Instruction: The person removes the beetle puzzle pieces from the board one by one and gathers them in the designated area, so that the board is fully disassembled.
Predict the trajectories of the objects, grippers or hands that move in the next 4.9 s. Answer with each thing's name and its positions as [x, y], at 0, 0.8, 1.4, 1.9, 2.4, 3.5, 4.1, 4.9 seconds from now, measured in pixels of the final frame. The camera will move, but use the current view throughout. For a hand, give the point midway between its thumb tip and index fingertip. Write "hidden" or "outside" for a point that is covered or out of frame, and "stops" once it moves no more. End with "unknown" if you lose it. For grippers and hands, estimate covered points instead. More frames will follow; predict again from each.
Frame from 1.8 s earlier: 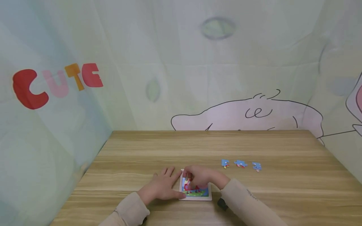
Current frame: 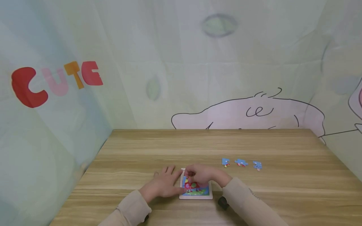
blue, yellow and red edge puzzle piece: [188, 180] [188, 178] [196, 175] [214, 175] [221, 178] [227, 179] stops
right hand: [182, 179] [183, 178] [191, 172] [207, 173] [214, 176] [219, 176] [220, 176] [205, 169]

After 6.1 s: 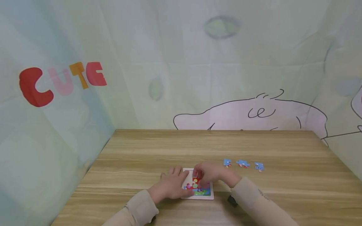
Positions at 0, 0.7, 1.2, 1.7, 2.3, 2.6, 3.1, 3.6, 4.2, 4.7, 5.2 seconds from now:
red puzzle piece with yellow and green spots: [196, 183] [196, 183] [196, 182] [196, 182] [197, 181] [197, 182] [197, 182] [198, 182] [215, 177] [232, 178] [244, 182]
right hand: [190, 181] [190, 182] [191, 182] [191, 181] [190, 180] [190, 179] [190, 178] [191, 175] [207, 170] [224, 171] [235, 175]

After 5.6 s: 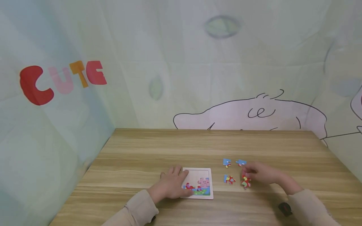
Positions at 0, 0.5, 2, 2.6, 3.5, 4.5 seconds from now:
right hand: [236, 176] [236, 176] [229, 170] [211, 169] [196, 179] [196, 181]

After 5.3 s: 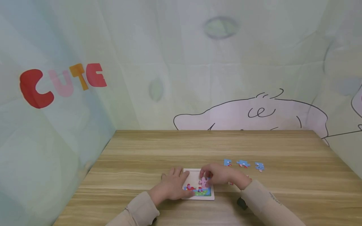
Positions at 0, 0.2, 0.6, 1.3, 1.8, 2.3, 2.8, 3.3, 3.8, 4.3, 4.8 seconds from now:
pink puzzle piece: [204, 182] [204, 182] [205, 180] [224, 176] [242, 176] [257, 182] [263, 183] stops
right hand: [197, 180] [197, 179] [198, 177] [215, 171] [233, 172] [247, 177] [252, 179] [253, 179] [253, 180] [252, 178] [238, 168]

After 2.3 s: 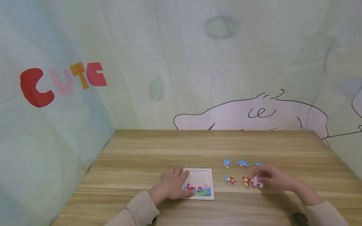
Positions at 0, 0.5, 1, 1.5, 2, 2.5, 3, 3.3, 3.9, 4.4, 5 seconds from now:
pink puzzle piece: [257, 182] [263, 183] stops
right hand: [247, 178] [252, 179] [253, 179] [253, 180] [252, 179] [238, 168] [215, 167] [201, 172] [184, 182] [181, 186] [182, 189]

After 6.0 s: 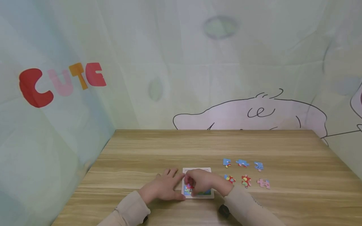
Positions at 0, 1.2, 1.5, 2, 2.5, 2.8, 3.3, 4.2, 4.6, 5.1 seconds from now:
blue, green and magenta corner puzzle piece: [188, 189] [189, 188] [192, 187] [207, 187] [221, 193] [226, 196] [230, 198] stops
right hand: [183, 188] [182, 183] [186, 181] [202, 181] [214, 188] [218, 191] [222, 192] [221, 191] [215, 186] [205, 183]

